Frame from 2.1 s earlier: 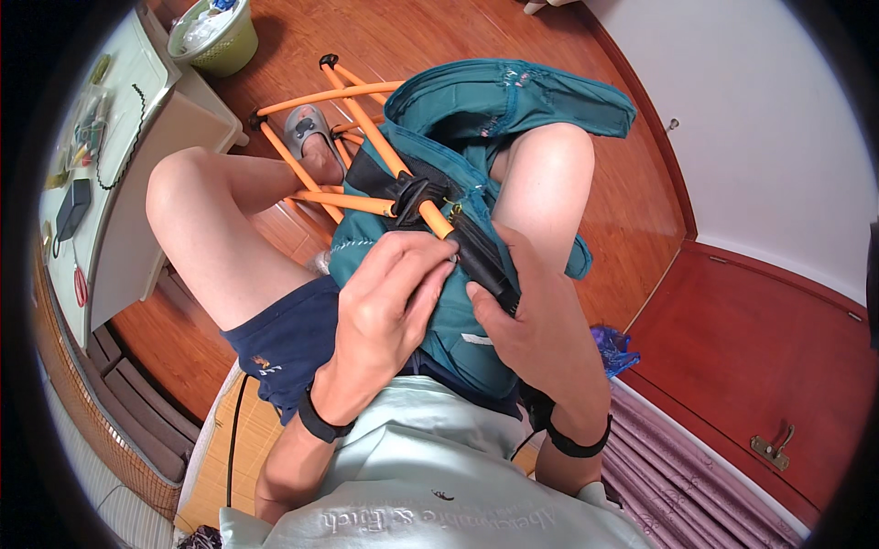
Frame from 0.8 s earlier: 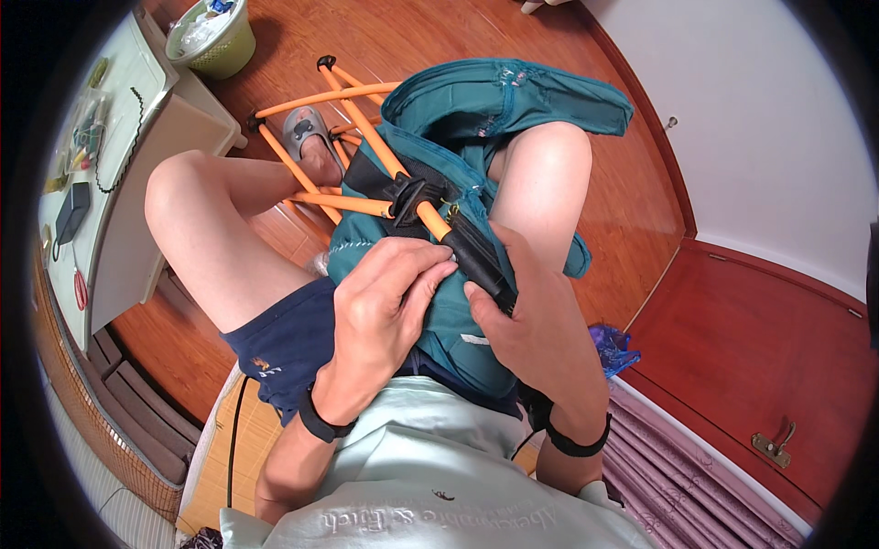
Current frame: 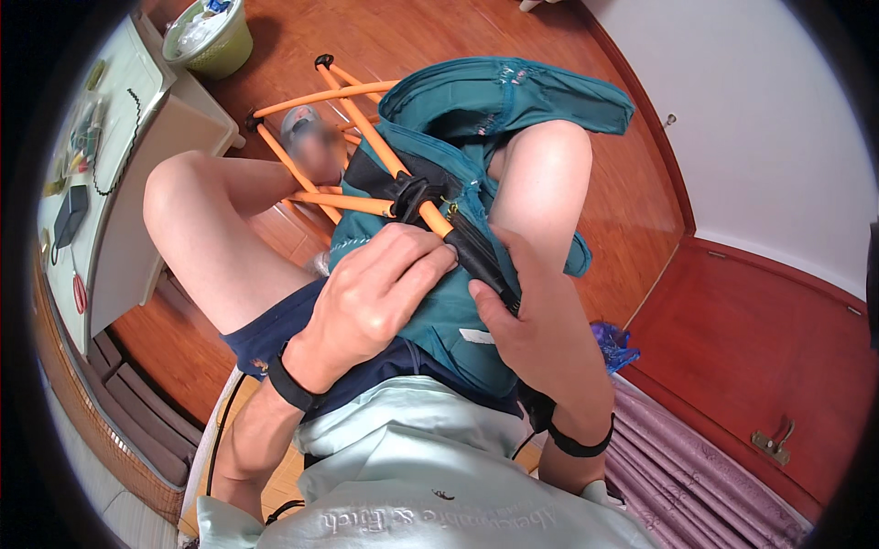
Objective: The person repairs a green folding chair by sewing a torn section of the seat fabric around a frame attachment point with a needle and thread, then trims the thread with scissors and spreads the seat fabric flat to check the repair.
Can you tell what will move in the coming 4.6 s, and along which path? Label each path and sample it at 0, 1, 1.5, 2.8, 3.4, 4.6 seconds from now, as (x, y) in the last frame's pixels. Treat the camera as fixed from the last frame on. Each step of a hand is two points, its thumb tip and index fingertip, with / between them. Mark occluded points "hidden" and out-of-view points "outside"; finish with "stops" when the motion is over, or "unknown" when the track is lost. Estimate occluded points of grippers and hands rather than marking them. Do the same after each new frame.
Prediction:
red-handled scissors: (77, 287) (77, 287) (77, 287) (112, 321) (371, 308) (368, 297)
left hand: (433, 272)/(445, 251) (434, 243)/(421, 257) (444, 252)/(419, 281) (96, 325)/(107, 310) (342, 292)/(356, 315) (342, 274)/(361, 297)
right hand: (478, 280)/(491, 232) (473, 279)/(488, 228) (470, 284)/(475, 239) (489, 273)/(501, 238) (464, 274)/(477, 252) (465, 274)/(477, 248)

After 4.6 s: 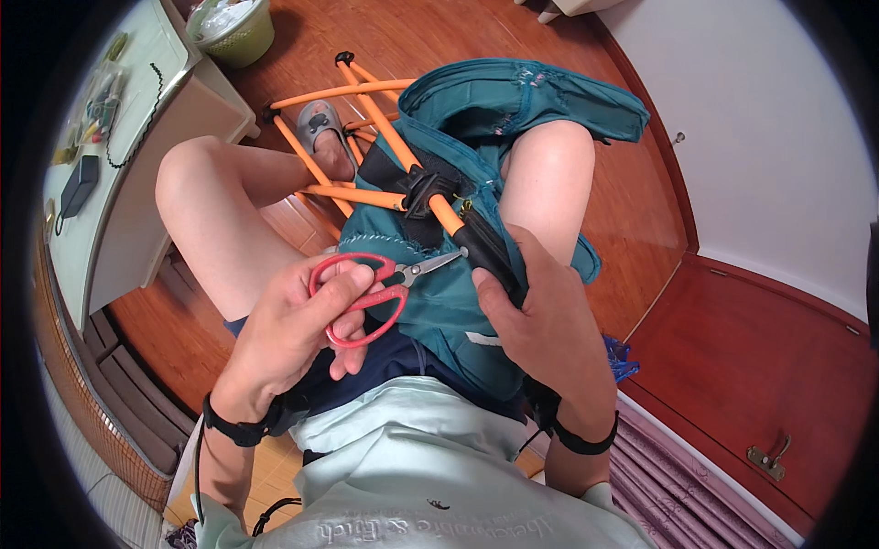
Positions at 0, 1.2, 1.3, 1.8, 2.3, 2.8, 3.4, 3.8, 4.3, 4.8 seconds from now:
green folding chair with orange frame: (448, 189) (446, 189) (445, 187) (442, 185) (463, 186) (450, 180) (465, 159) (473, 163) (575, 109) (571, 102)
red-handled scissors: (387, 284) (384, 264) (389, 264) (134, 234) (80, 230) (94, 255) (71, 271) stops
left hand: (362, 260)/(377, 286) (369, 281)/(335, 183) (379, 275)/(359, 163) (384, 319)/(450, 335) (75, 250)/(71, 243) (77, 269)/(77, 277) (501, 251)/(543, 208) (482, 167)/(490, 85) unknown
right hand: (482, 270)/(493, 246) (482, 268)/(498, 238) (480, 271)/(495, 242) (479, 269)/(486, 236) (504, 279)/(517, 236) (558, 296)/(568, 283) (496, 346)/(541, 347) (498, 319)/(501, 329) (664, 279)/(641, 266) (643, 246)/(620, 236)

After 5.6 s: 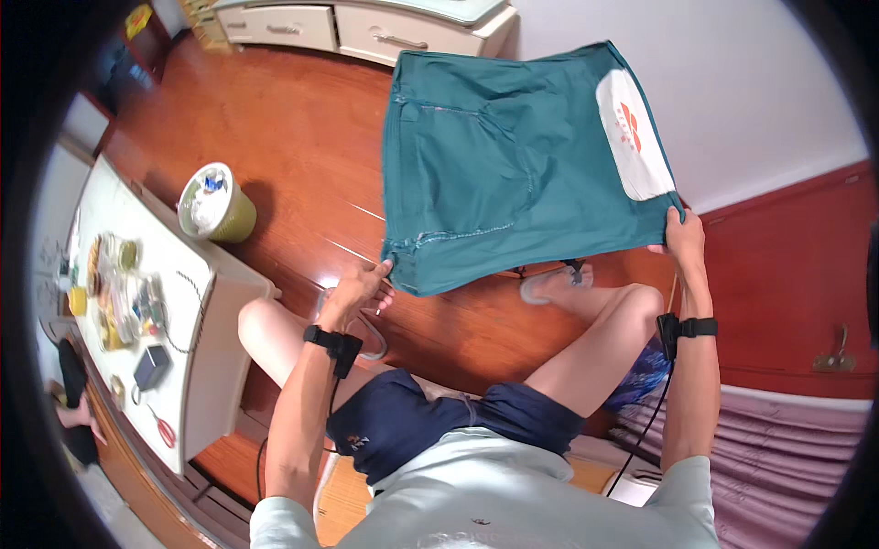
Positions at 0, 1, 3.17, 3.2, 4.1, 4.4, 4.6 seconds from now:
green folding chair with orange frame: (508, 167) (537, 205) (536, 166) (536, 166) (595, 188) (554, 183) (546, 189)
left hand: (388, 254)/(389, 278) (473, 294)/(470, 292) (415, 298)/(415, 274) (415, 295)/(415, 272) (485, 222)/(464, 216) (413, 167)/(395, 175) (405, 161)/(378, 172)
right hand: (674, 203)/(672, 216) (508, 299)/(498, 299) (514, 223)/(509, 230) (513, 223)/(509, 230) (676, 261)/(700, 264) (633, 282)/(638, 294) (621, 296)/(621, 310)

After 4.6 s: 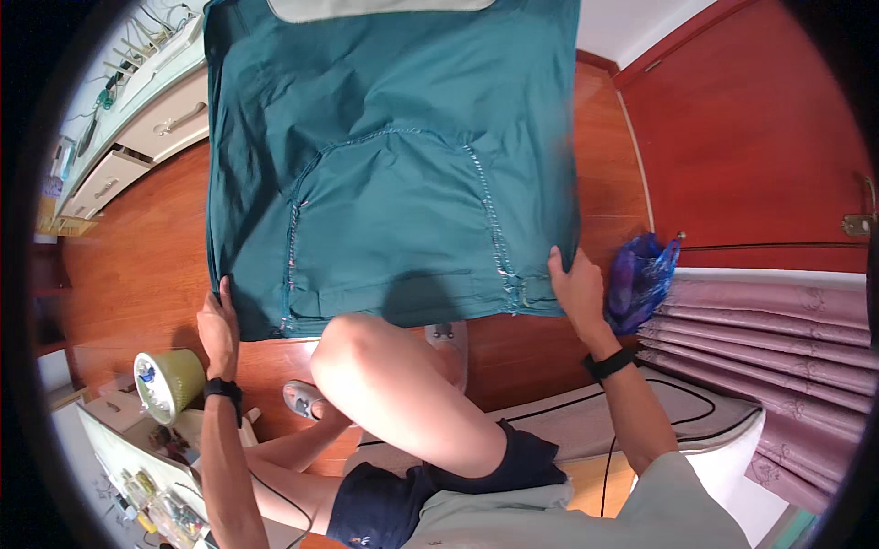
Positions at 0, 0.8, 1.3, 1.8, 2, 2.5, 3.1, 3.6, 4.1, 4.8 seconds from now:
green folding chair with orange frame: (391, 165) (387, 171) (389, 166) (385, 148) (379, 154) (392, 150) (394, 174) stops
left hand: (224, 277)/(218, 300) (215, 286)/(210, 294) (216, 281)/(202, 277) (325, 239)/(317, 204) (340, 221)/(320, 189) (378, 180)/(365, 147) (372, 182)/(363, 147) unknown
right hand: (552, 247)/(563, 258) (537, 246)/(546, 258) (529, 248)/(547, 244) (406, 258)/(411, 212) (391, 251)/(400, 205) (404, 184)/(414, 143) (380, 197)/(403, 153) unknown

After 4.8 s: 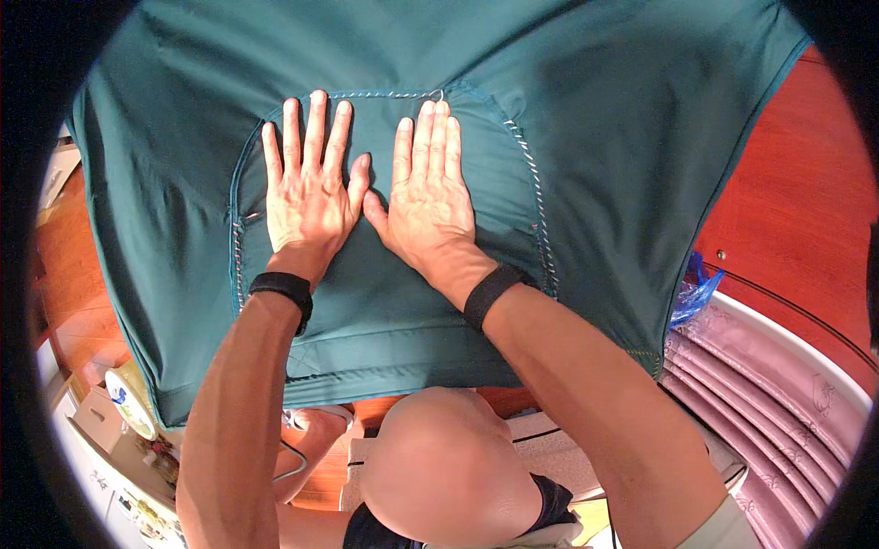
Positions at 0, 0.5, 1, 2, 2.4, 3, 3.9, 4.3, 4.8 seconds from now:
green folding chair with orange frame: (394, 144) (394, 144) (394, 144) (440, 239) (419, 312) (433, 381) stops
right hand: (370, 186)/(407, 115) (367, 184)/(403, 112) (386, 231)/(412, 166) (478, 374)/(465, 355) (442, 429)/(446, 396) (477, 339)/(471, 334) (461, 347)/(457, 352) (472, 334)/(469, 338) (465, 314)/(481, 309)

